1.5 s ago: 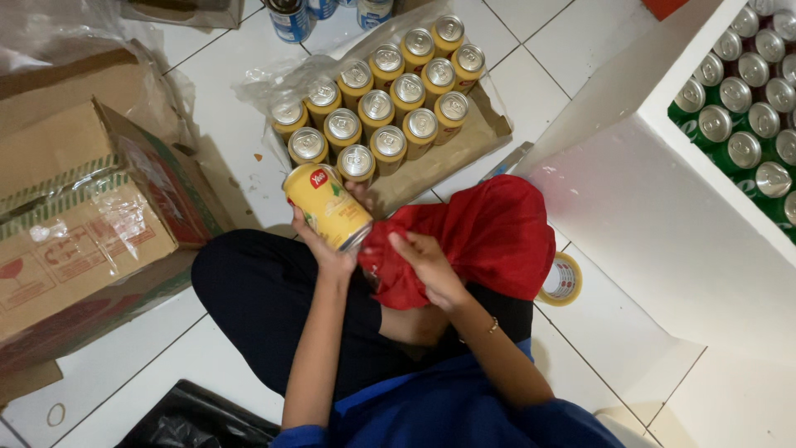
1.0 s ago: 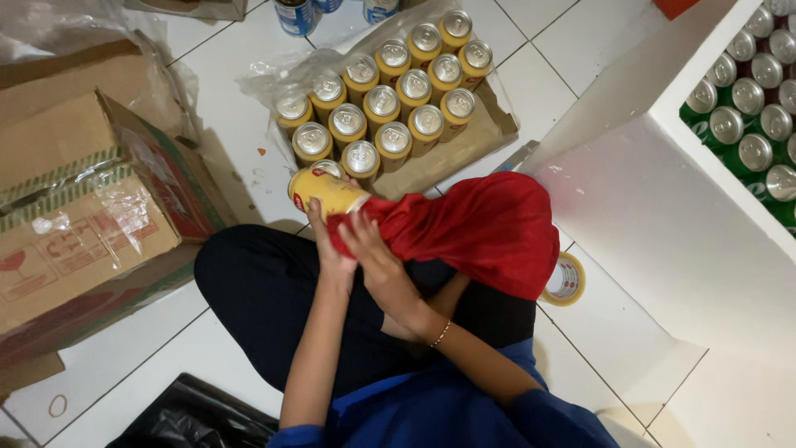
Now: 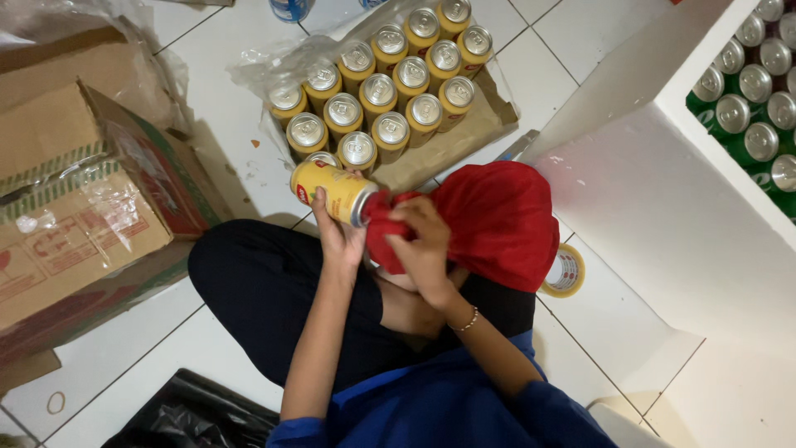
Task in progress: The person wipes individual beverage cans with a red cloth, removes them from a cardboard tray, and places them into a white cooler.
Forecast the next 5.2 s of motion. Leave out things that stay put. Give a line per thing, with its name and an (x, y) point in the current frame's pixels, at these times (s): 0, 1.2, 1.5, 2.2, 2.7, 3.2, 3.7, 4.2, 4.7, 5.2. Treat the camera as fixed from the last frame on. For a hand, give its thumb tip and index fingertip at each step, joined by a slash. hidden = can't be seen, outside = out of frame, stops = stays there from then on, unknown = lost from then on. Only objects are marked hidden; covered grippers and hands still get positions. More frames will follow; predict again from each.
red cloth: (470, 227) (478, 225) (498, 223) (502, 223) (504, 219) (501, 215) (501, 218) (498, 217) (491, 217) (488, 219)
yellow beverage can: (333, 193) (345, 196) (357, 213) (406, 241) (403, 234) (380, 221) (382, 218) (389, 215) stops
left hand: (319, 187)/(336, 174) (345, 189)/(358, 173) (362, 233)/(365, 190) (428, 282)/(418, 215) (413, 267)/(414, 208) (403, 245)/(392, 198) (399, 247)/(390, 203) (400, 248)/(391, 196) (396, 240)/(392, 200) (398, 234)/(389, 193)
right hand: (384, 232)/(391, 222) (413, 218)/(404, 201) (398, 232)/(384, 207) (417, 217)/(406, 228) (451, 203)/(452, 194) (415, 238)/(397, 223) (412, 240)/(393, 224) (411, 235)/(397, 214) (415, 216)/(405, 198) (434, 245)/(440, 239)

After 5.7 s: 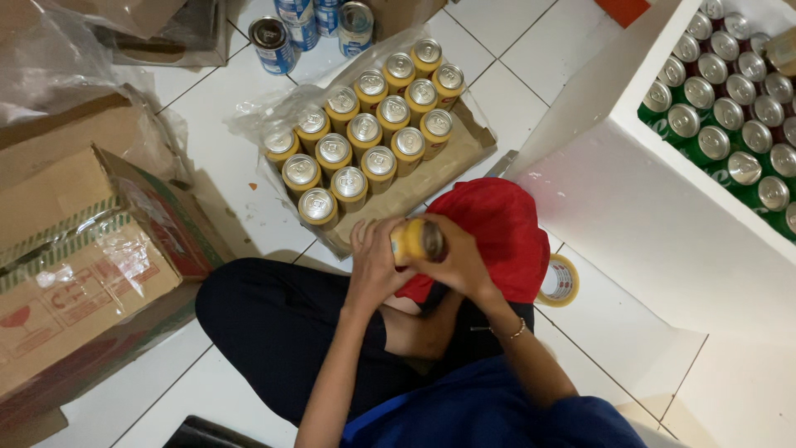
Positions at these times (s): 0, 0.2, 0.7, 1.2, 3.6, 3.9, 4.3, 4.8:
yellow beverage can: (414, 241) (453, 199) (486, 119) (465, 111) stops
yellow beverage can: hidden hidden hidden hidden outside outside (414, 219) (355, 235)
left hand: (415, 268)/(401, 225) (413, 255)/(384, 217) (411, 262)/(411, 240) (409, 263)/(407, 244) unknown
right hand: (406, 270)/(422, 221) (460, 216)/(485, 189) (480, 117)/(516, 112) (449, 131)/(459, 89) outside (794, 92)/outside (409, 231)/(421, 171) (396, 283)/(394, 240)

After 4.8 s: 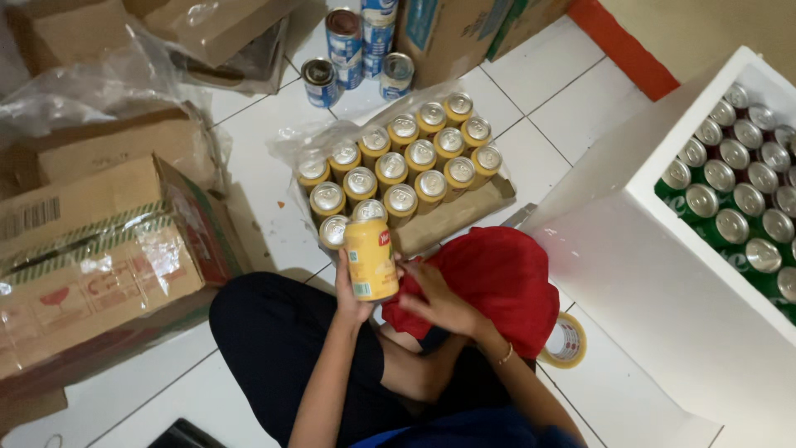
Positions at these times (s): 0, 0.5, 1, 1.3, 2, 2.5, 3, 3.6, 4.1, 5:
red cloth: (485, 289) (478, 279) (458, 285) (476, 276) (478, 278) (472, 273) (464, 279) stops
yellow beverage can: (369, 259) (364, 242) (379, 243) (393, 268) (381, 259) (381, 254) (381, 248) (374, 243) (367, 253) (374, 250)
left hand: (342, 256)/(385, 246) (351, 247)/(371, 236) (378, 252)/(382, 236) (381, 254)/(388, 240) (360, 247)/(386, 244) (355, 245)/(382, 238) (376, 247)/(372, 238) (353, 243)/(375, 238) (354, 249)/(371, 241) (340, 244)/(358, 233)
right hand: (402, 311)/(406, 269) (455, 275)/(466, 264) (368, 320)/(356, 273) (396, 266)/(391, 216) (394, 255)/(392, 250) (386, 270)/(386, 239) (366, 299)/(371, 262) (380, 293)/(385, 261) (390, 277)/(388, 267) (387, 292)/(379, 276)

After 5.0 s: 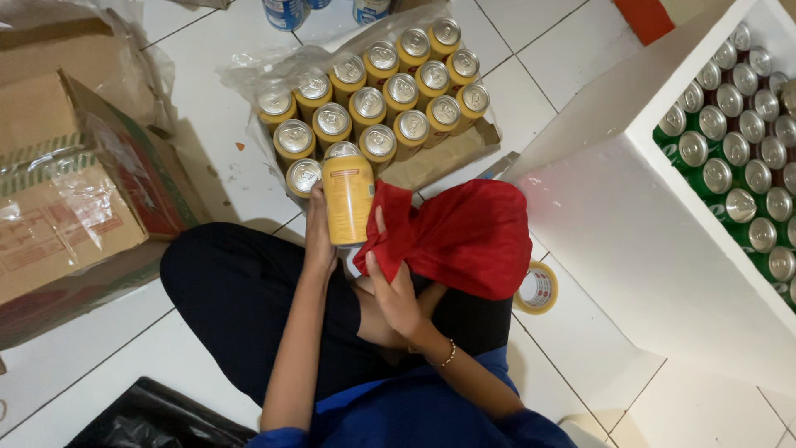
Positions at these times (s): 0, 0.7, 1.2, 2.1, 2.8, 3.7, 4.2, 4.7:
yellow beverage can: (350, 199) (322, 206) (320, 200) stops
right hand: (367, 245)/(358, 228) (361, 234)/(361, 231) (389, 214)/(385, 212) (358, 268)/(365, 220) (342, 265)/(352, 227) (364, 249)/(382, 200) (373, 244)/(393, 202) (352, 274)/(358, 222)

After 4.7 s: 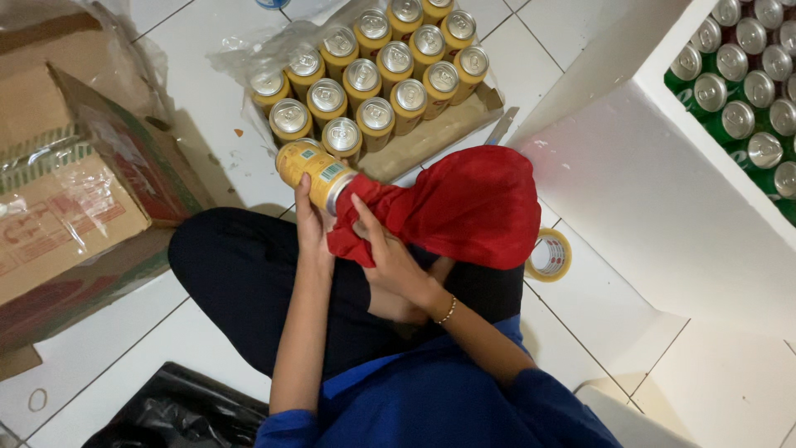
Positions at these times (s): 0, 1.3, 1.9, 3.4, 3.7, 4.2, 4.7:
red cloth: (448, 209) (453, 204) (454, 206) (469, 200) (468, 207) stops
yellow beverage can: (317, 175) (307, 177) (314, 180) (369, 192) (372, 198) (402, 179) (369, 178)
left hand: (309, 172)/(325, 165) (305, 175)/(313, 165) (332, 184)/(317, 163) (382, 220)/(364, 173) (383, 225)/(387, 180) (387, 220)/(361, 176) (363, 242)/(356, 212)
right hand: (356, 252)/(357, 199) (376, 228)/(368, 181) (361, 191)/(365, 167) (429, 229)/(426, 217) (429, 224)/(452, 182) (409, 194)/(422, 170) (365, 204)/(382, 159)

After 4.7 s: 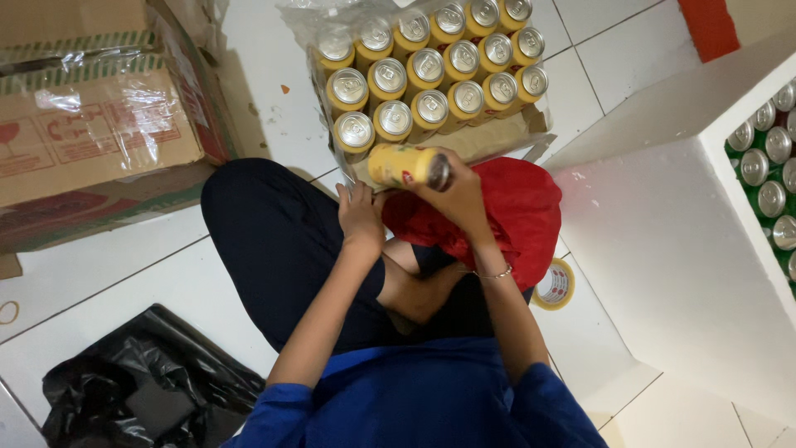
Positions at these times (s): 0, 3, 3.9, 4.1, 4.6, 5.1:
red cloth: (488, 221) (488, 221) (488, 221) (495, 224) (504, 195) (508, 206)
yellow beverage can: (409, 168) (368, 158) stops
yellow beverage can: hidden outside (397, 189) (392, 177) (399, 174) (414, 202)
left hand: (381, 229)/(380, 199) (411, 233)/(420, 167) (382, 169)/(412, 171) (364, 163)/(397, 157) (361, 156)/(388, 154) (396, 171)/(415, 171)
right hand: (405, 192)/(430, 153) (757, 236)/outside (446, 214)/(469, 180) (414, 241)/(415, 209) (474, 213)/(478, 185) (432, 180)/(439, 144)

